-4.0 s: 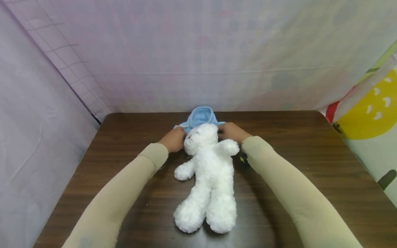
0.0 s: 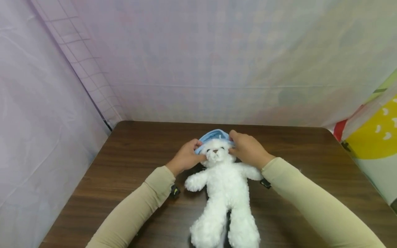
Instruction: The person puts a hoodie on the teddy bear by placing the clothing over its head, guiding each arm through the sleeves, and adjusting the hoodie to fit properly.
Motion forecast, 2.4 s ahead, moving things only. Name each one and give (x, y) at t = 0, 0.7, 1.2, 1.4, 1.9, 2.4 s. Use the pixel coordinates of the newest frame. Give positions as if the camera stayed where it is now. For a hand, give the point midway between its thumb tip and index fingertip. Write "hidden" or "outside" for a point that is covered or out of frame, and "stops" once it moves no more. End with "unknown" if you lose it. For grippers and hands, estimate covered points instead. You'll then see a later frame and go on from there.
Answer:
left hand: (210, 152) (210, 156) (217, 160) (218, 162) (225, 160) (225, 162)
right hand: (233, 147) (234, 149) (233, 158) (233, 160) (237, 160) (237, 160)

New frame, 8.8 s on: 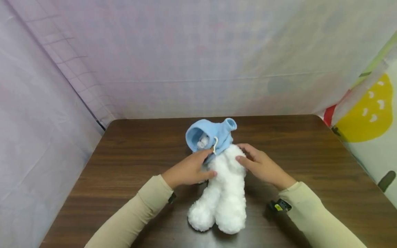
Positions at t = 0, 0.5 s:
white plush teddy bear: (225, 178) (235, 168)
small light blue hoodie: (212, 136) (218, 123)
left hand: (220, 160) (230, 150)

